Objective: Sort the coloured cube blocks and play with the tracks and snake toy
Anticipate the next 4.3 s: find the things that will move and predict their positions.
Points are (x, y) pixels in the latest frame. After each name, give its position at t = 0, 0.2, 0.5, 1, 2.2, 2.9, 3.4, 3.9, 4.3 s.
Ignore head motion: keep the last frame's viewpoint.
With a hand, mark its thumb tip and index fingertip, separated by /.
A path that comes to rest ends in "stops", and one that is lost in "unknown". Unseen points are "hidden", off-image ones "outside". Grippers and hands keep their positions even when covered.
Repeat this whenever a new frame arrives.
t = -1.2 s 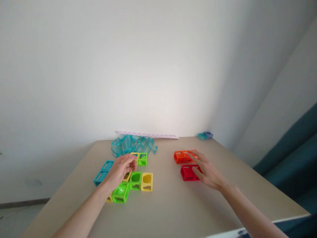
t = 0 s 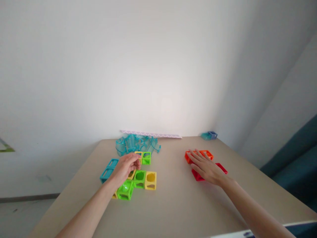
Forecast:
light blue cube blocks: (109, 171) (109, 171) (109, 171) (113, 168) (115, 169) (113, 167) (115, 163) (112, 162) (109, 157)
left hand: (138, 155)/(141, 158) (138, 155)/(141, 158) (118, 148)/(121, 148) (114, 165)/(116, 162) (119, 158)/(119, 161) (117, 161)/(118, 159) (119, 156)/(121, 154) (116, 150)/(119, 152) (110, 147)/(117, 149)
right hand: (192, 165)/(187, 154) (192, 164)/(187, 154) (156, 175)/(153, 164) (144, 182)/(139, 167) (139, 173)/(135, 167) (124, 168)/(123, 162) (125, 165)/(125, 153) (128, 158)/(126, 150) (131, 154)/(134, 144)

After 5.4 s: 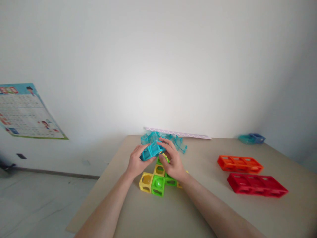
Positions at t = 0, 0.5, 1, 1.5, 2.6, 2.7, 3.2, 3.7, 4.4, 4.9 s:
row of red cube blocks: (257, 185) (257, 185) (257, 185) (257, 185) (257, 185) (257, 185) (257, 185) (257, 185) (257, 185) (250, 180)
light blue cube blocks: (152, 151) (154, 149) (154, 152) (155, 155) (151, 153) (151, 152) (176, 138) (266, 215) (271, 206) (271, 206)
left hand: (154, 158)/(151, 146) (151, 155)/(150, 144) (156, 159)/(153, 147) (153, 154)/(154, 146) (149, 151)/(150, 145) (149, 152)/(150, 145) (153, 158)/(157, 149) (153, 158)/(156, 152) (148, 156)/(152, 150) (148, 156)/(152, 150)
right hand: (160, 155)/(157, 143) (160, 154)/(161, 141) (166, 151)/(158, 144) (160, 153)/(161, 141) (157, 154)/(155, 146) (156, 156)/(155, 148) (178, 146)/(180, 133) (281, 223)/(253, 198) (234, 169)/(230, 158) (244, 173)/(247, 160)

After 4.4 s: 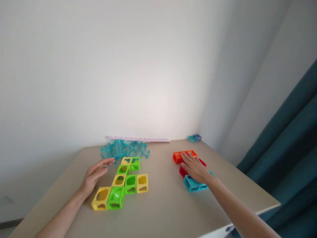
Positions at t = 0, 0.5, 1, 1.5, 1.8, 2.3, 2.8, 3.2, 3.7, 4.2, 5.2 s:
row of red cube blocks: (191, 170) (189, 169) (189, 166) (183, 162) (181, 162) (179, 162) (180, 165) (180, 163) (181, 165) (182, 165) (187, 165)
right hand: (182, 163)/(180, 155) (187, 165)/(190, 154) (189, 170)/(191, 172) (189, 171)/(185, 170) (184, 160)/(182, 155) (180, 158)/(182, 160) (178, 160)/(182, 160) (178, 160)/(184, 154) (178, 161)/(184, 153) (179, 161)/(187, 156) (186, 159)/(183, 151)

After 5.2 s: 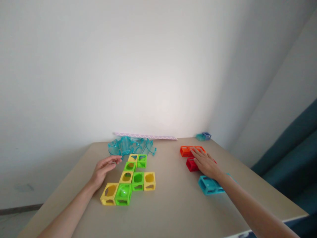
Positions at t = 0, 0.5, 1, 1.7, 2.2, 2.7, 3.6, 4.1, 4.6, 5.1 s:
green cube block: (138, 181) (138, 181) (138, 181) (138, 181) (136, 179) (136, 163) (123, 161) (124, 163) (126, 164) (120, 159)
yellow cube block: (150, 181) (150, 181) (150, 181) (150, 181) (146, 176) (144, 171) (135, 181) stops
left hand: (115, 164)/(120, 158) (115, 164)/(120, 157) (115, 163)/(120, 157) (121, 165)/(125, 157) (123, 178)/(131, 165) (125, 174)/(128, 156) (118, 162)/(125, 160) unknown
right hand: (195, 158)/(191, 150) (194, 157)/(188, 150) (192, 157)/(188, 150) (165, 174)/(163, 160) (139, 186)/(138, 172) (142, 170)/(141, 158) (146, 164)/(142, 158) (145, 167)/(145, 163) (143, 165)/(145, 162) (148, 156)/(152, 159)

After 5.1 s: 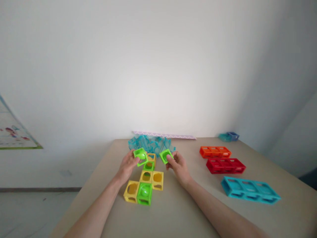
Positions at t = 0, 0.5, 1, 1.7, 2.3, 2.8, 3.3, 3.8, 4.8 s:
green cube block: (141, 157) (147, 161) (146, 163) (148, 165) (145, 164) (141, 163) (135, 160) (143, 170) (137, 164)
green cube block: (166, 156) (159, 156) (159, 163) (163, 167) (158, 165) (154, 166) (146, 167) (152, 181) (146, 173)
left hand: (139, 157)/(142, 155) (146, 171)/(145, 159) (141, 163)/(144, 161) (146, 176)/(146, 163) (141, 167)/(142, 160) (146, 173)/(144, 158) (135, 164)/(143, 155) (143, 181)/(149, 164) (136, 173)/(144, 160)
right hand: (168, 156)/(171, 158) (161, 169)/(163, 162) (160, 170)/(161, 156) (165, 163)/(161, 158) (160, 170)/(158, 162) (155, 178)/(158, 169) (154, 178)/(149, 169) (154, 181)/(149, 169) (157, 169)/(158, 169)

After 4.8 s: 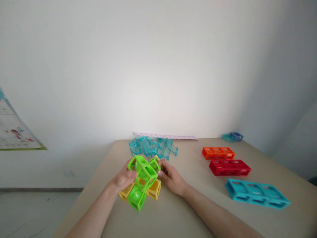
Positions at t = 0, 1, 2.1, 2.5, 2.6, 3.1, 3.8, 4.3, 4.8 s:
green cube block: (138, 166) (138, 166) (136, 158) (135, 155) (134, 155) (138, 155) (138, 160) (126, 152) (138, 158)
green cube block: (148, 175) (151, 172) (149, 162) (147, 153) (147, 153) (143, 168) (140, 174) (132, 161) (140, 169)
green cube block: (155, 165) hidden (158, 149) (160, 149) (160, 150) (161, 152) (151, 157) (134, 144) (148, 152)
left hand: (137, 175)/(145, 162) (143, 177)/(145, 160) (142, 163)/(143, 156) (143, 159)/(139, 151) (143, 160)/(138, 151) (140, 158)/(139, 154) (145, 163)/(140, 148) (130, 148)/(132, 149) (141, 154)/(146, 160)
right hand: (158, 171)/(160, 171) (155, 175)/(158, 177) (162, 148)/(162, 156) (163, 152)/(167, 144) (163, 153)/(166, 147) (162, 154)/(167, 153) (151, 163)/(158, 162) (136, 205)/(142, 189) (134, 212)/(140, 209)

